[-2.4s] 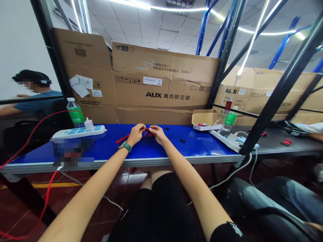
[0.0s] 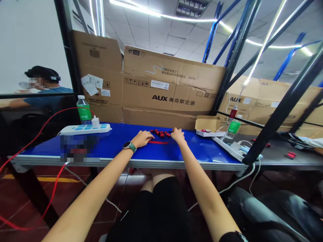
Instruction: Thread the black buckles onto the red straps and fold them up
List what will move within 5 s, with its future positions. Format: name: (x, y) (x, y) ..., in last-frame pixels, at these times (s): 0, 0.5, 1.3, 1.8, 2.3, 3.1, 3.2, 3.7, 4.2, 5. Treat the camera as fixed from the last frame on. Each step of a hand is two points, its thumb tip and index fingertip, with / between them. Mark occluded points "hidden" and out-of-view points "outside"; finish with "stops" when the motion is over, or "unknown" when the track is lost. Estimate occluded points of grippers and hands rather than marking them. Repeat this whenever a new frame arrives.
red strap: (157, 143) (159, 142) (157, 142) (157, 142) (157, 142) (149, 137) (158, 139) (153, 132) stops
black buckle: (182, 141) (179, 138) (144, 132) (137, 134) (139, 132) (141, 129) (143, 129) (146, 131) stops
left hand: (151, 139)/(155, 139) (153, 142)/(155, 140) (147, 134)/(148, 134) (136, 136)/(138, 135) (152, 135)/(153, 128) (145, 132)/(145, 128) (146, 132)/(146, 128) (150, 132)/(149, 131) (152, 134)/(150, 131) (152, 136)/(151, 132)
right hand: (174, 134)/(174, 132) (178, 144)/(177, 142) (171, 132)/(168, 129) (179, 136)/(177, 134) (156, 131)/(157, 129) (149, 140)/(147, 137) (151, 137)/(149, 134) (154, 132)/(153, 132) stops

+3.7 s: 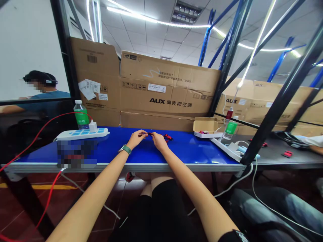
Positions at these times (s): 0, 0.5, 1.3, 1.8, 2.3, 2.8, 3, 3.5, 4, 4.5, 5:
red strap: (150, 134) (149, 135) (150, 137) (150, 136) (149, 136) (150, 137) (150, 136) (150, 137) (148, 136) (146, 142) (149, 143)
black buckle: (143, 134) (143, 134) (144, 136) (145, 136) (145, 136) (146, 137) (146, 137) (148, 136) (148, 136) (145, 142) (145, 141)
left hand: (148, 135)/(147, 134) (150, 137)/(147, 134) (150, 139)/(149, 135) (149, 139)/(149, 135) (150, 140)/(150, 135) (151, 140)/(151, 137) (151, 139)/(153, 136) (147, 135)/(148, 133) (143, 134)/(145, 131) (134, 139)/(132, 139) (140, 134)/(139, 133)
right hand: (152, 135)/(150, 135) (151, 137)/(151, 139) (151, 136)/(151, 138) (154, 136)/(154, 137) (152, 136)/(149, 137) (151, 138)/(152, 134) (152, 137)/(153, 134) (152, 140)/(150, 133) (149, 139)/(149, 134) (152, 140)/(154, 140) (155, 138)/(154, 142)

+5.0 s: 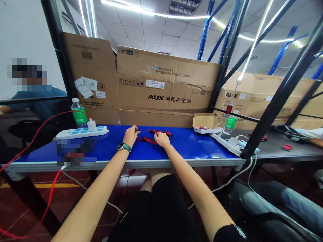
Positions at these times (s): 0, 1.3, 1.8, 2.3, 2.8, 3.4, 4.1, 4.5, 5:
red strap: (148, 140) (152, 142) (149, 141) (147, 136) (148, 137) (150, 137) (151, 133) stops
black buckle: (137, 129) (158, 131) (159, 132) (152, 133) (151, 133) (152, 135) (149, 133) hidden hidden
left hand: (139, 132)/(138, 130) (151, 143)/(152, 139) (154, 145)/(153, 143) (150, 137)/(149, 135) (151, 137)/(148, 133) (152, 142)/(151, 137) (150, 135)/(149, 133) stops
right hand: (154, 135)/(154, 139) (158, 132)/(157, 130) (159, 132)/(156, 130) (152, 135)/(152, 131) (151, 136)/(153, 135) (153, 137)/(154, 136) (155, 133)/(154, 132) (151, 134)/(150, 134) (152, 135)/(150, 135)

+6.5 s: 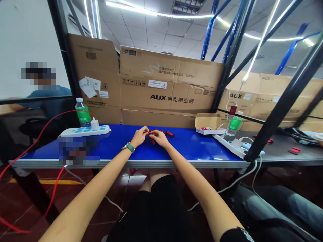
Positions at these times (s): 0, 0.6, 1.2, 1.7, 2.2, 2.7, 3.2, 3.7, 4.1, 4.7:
red strap: (151, 137) (151, 133) (151, 133) (147, 131) (148, 132) (147, 132) (149, 131) stops
left hand: (149, 133)/(149, 133) (154, 139)/(153, 134) (154, 137)/(151, 134) (151, 133)/(149, 131) (152, 135)/(151, 131) (152, 135)/(151, 131) (151, 134)/(150, 130) (151, 134)/(150, 131) (152, 133)/(150, 132) (149, 129)/(151, 131)

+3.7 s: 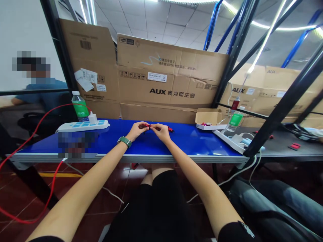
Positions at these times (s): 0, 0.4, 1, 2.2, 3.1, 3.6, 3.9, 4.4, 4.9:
left hand: (150, 128)/(149, 126) (151, 128)/(150, 127) (148, 123)/(151, 126) (149, 129)/(151, 130) (150, 132)/(151, 130) (144, 129)/(145, 125) (144, 131)/(146, 129) (144, 130)/(148, 131) (141, 127)/(143, 123)
right hand: (151, 128)/(151, 128) (152, 126)/(152, 127) (151, 127)/(152, 125) (151, 129)/(151, 128) (152, 130)/(153, 128) (164, 129)/(162, 125) (166, 131)/(165, 130) (160, 130)/(159, 126) (165, 128)/(166, 124)

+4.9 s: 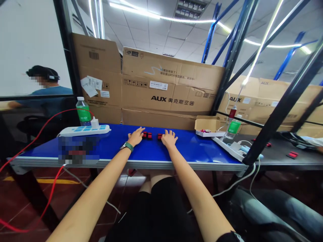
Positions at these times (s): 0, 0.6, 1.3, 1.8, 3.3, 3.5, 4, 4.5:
folded red strap with buckles: (150, 135) (150, 135) (150, 135) (150, 135) (154, 135) (155, 134) stops
folded red strap with buckles: hidden (164, 137) (162, 137) (160, 134) hidden hidden hidden (157, 134)
left hand: (141, 133)/(143, 129) (138, 136)/(135, 133) (138, 136)/(135, 133) (139, 135)/(140, 129) (149, 137)/(149, 138) (149, 138)/(152, 133) stops
right hand: (165, 134)/(166, 130) (169, 135)/(169, 134) (164, 135)/(164, 134) (162, 135)/(160, 132) (154, 137)/(151, 135) (157, 135)/(154, 133) (155, 134)/(154, 135) (157, 132)/(156, 133)

